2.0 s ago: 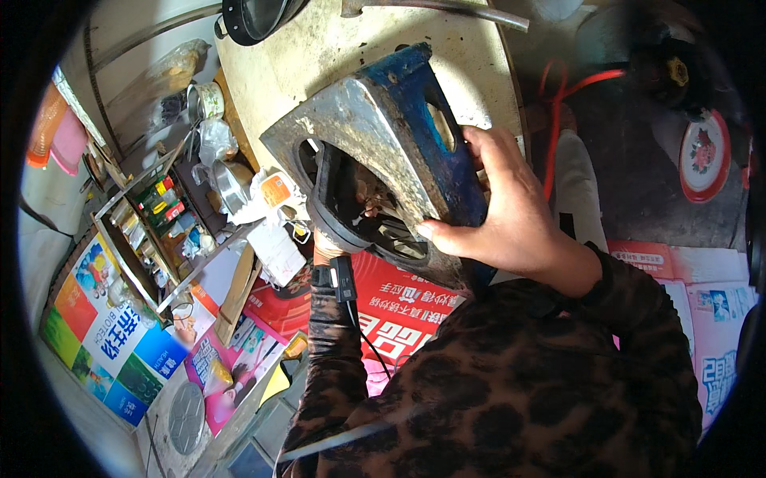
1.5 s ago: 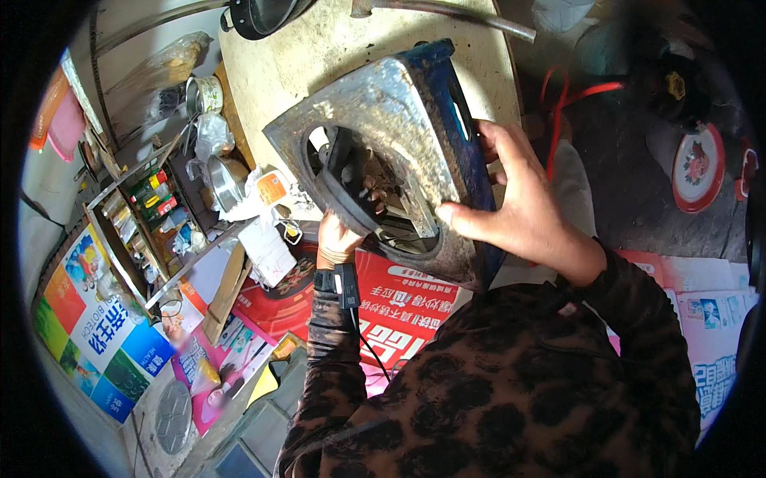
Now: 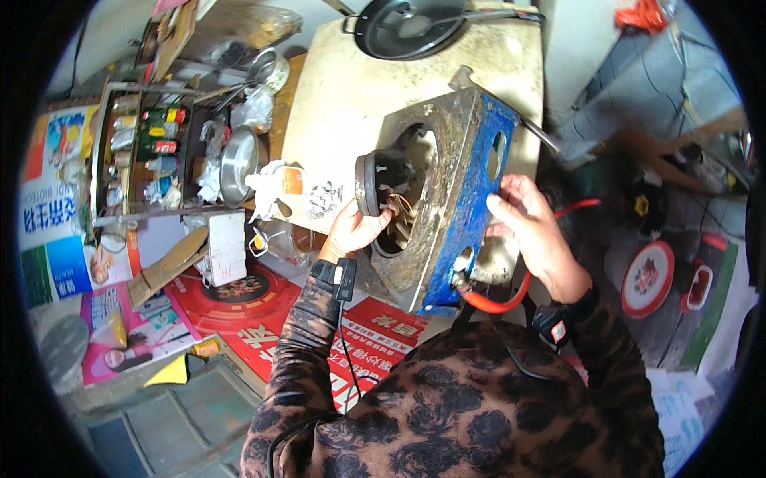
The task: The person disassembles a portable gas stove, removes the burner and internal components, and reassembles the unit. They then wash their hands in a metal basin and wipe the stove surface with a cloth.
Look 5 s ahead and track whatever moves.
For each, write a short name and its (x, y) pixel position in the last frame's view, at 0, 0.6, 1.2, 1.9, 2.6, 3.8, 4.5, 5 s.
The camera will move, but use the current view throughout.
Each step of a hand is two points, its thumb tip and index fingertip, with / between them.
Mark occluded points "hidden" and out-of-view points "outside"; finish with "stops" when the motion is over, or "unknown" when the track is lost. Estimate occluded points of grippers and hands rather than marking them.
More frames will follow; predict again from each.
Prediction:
blue portable gas stove: (440, 197) (403, 188) (435, 193) (458, 198) stops
round cast-iron burner: (378, 182) (349, 180) (392, 174) (443, 177) (450, 184) (463, 193) stops
left hand: (364, 189)/(381, 186) (332, 177)/(358, 176) (369, 174)/(394, 172) (425, 174)/(432, 169) (437, 180)/(437, 169) (450, 188)/(448, 180) (464, 242)/(444, 226) (483, 278)/(505, 253)
right hand: (492, 198)/(492, 186) (447, 199)/(443, 163) (500, 192)/(504, 175) (516, 195)/(513, 192) (511, 194)/(513, 187) (482, 186)/(492, 177) (455, 191)/(463, 186) (453, 185)/(462, 181)

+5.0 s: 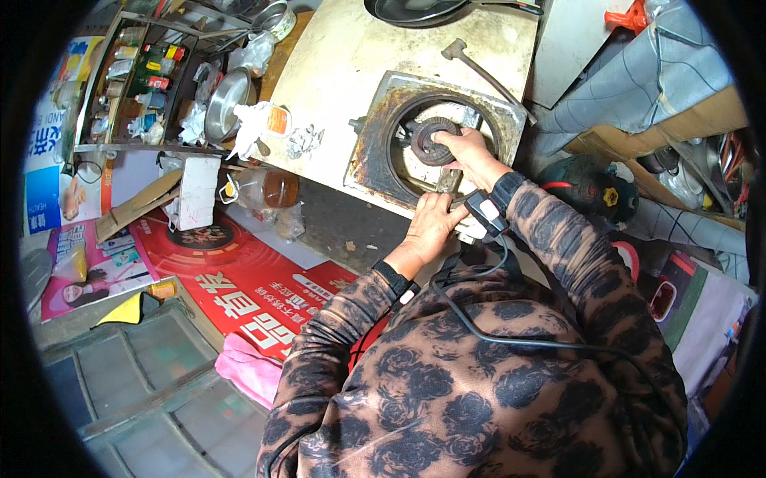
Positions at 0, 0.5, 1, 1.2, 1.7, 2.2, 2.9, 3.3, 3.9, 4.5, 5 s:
blue portable gas stove: (436, 148) (430, 146) (427, 136) (423, 126) (420, 122) (421, 121) (423, 125) (420, 126) (415, 130) (424, 132) (429, 139)
round cast-iron burner: (436, 141) (427, 127) (414, 118) (409, 112) (409, 107) (413, 109) (420, 115) (421, 113) (424, 112) (438, 121) (431, 131)
left hand: (449, 230)/(473, 204) (454, 228)/(462, 185) (455, 219)/(456, 170) (461, 210)/(456, 165) (468, 205)/(459, 159) (468, 208)/(462, 160) (468, 211)/(462, 155) (469, 207)/(460, 151) (463, 204)/(455, 148) (469, 213)/(468, 159) (446, 221)/(456, 174)
right hand: (432, 134)/(441, 135) (425, 119)/(429, 124) (407, 107)/(414, 112) (400, 102)/(413, 107) (401, 93)/(415, 103) (405, 94)/(422, 104) (413, 107)/(420, 108) (414, 105)/(428, 103) (422, 104)/(437, 105) (431, 114)/(447, 86) (505, 139)/(500, 142)

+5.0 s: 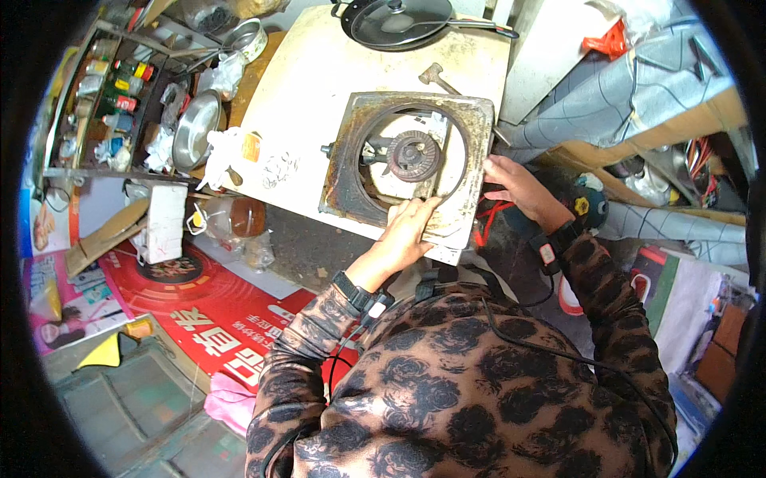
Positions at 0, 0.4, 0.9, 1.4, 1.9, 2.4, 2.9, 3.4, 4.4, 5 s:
round cast-iron burner: (413, 155) (413, 155) (413, 155) (413, 155) (413, 155) (427, 171) (442, 177) (441, 173) stops
left hand: (431, 245)/(439, 199) (413, 242)/(424, 202) (403, 248)/(418, 206) (412, 248)/(427, 205) (425, 255)/(439, 210) (401, 180)/(402, 181) (419, 174)/(433, 176) (421, 171)/(435, 176) (413, 172)/(424, 180) (413, 173)/(424, 177)
right hand: (486, 162)/(479, 163) (462, 181)/(471, 170) (473, 172)/(455, 178) (475, 171)/(455, 179) (490, 171)/(467, 173) (480, 178)/(479, 166) (459, 183)/(465, 177) (460, 176)/(460, 174) (457, 178)/(456, 174) (454, 179)/(453, 175)

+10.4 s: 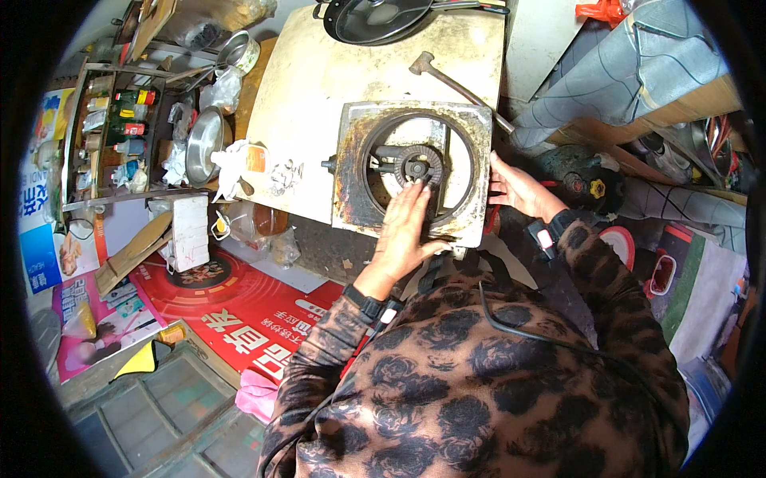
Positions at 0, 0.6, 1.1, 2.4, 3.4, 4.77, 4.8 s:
blue portable gas stove: (412, 170) (411, 168) (388, 162) (262, 173) (254, 181) stops
round cast-iron burner: (418, 167) (416, 167) hidden (273, 163) (266, 172) stops
left hand: (442, 244)/(424, 186) (465, 214)/(421, 171) (386, 180)/(346, 144) (197, 192)/(219, 188) (192, 210)/(214, 206) (194, 213)/(217, 200) (194, 213)/(217, 200)
right hand: (494, 154)/(480, 168) (490, 156)/(464, 167) (447, 152)/(422, 167) (367, 153)/(360, 142) (322, 180)/(319, 145) (327, 177)/(315, 141) (326, 177)/(313, 140)

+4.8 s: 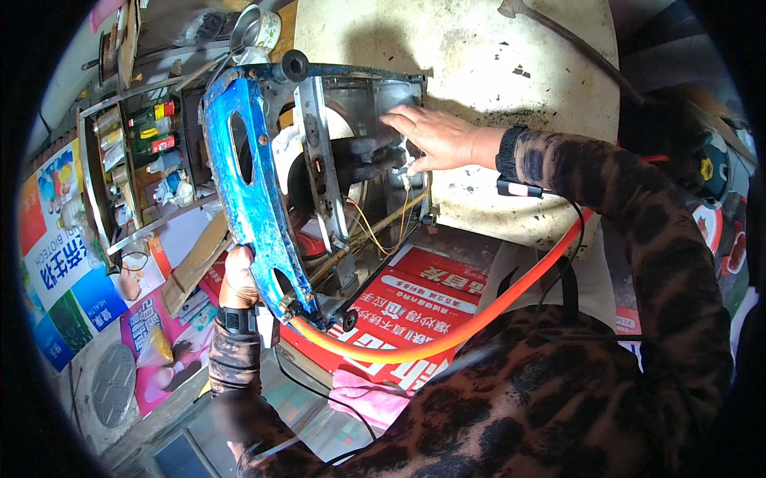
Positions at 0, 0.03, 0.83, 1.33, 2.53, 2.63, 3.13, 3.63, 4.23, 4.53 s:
blue portable gas stove: (314, 191) (314, 191) (311, 193) (299, 199) (303, 207) (304, 207) (306, 204) (324, 167) (537, 153) (515, 145)
round cast-iron burner: (326, 174) (326, 174) (325, 174) (312, 189) (300, 212) (299, 212) (306, 198) (376, 175) (513, 140) (509, 142)
left hand: (244, 258)/(270, 227) (245, 258)/(270, 226) (258, 263)/(274, 213) (236, 285)/(256, 225) (255, 274)/(277, 229) (258, 271)/(278, 229) (251, 257)/(277, 227) (282, 201)/(317, 178) (607, 190)/(555, 164) (597, 197)/(557, 175)
right hand: (412, 166)/(386, 119) (411, 165)/(384, 118) (383, 185)/(362, 125) (363, 192)/(337, 149) (293, 217)/(298, 206) (294, 216)/(299, 205) (308, 172)/(309, 171) (294, 140)/(327, 143) (615, 123)/(580, 135) (591, 137)/(573, 155)

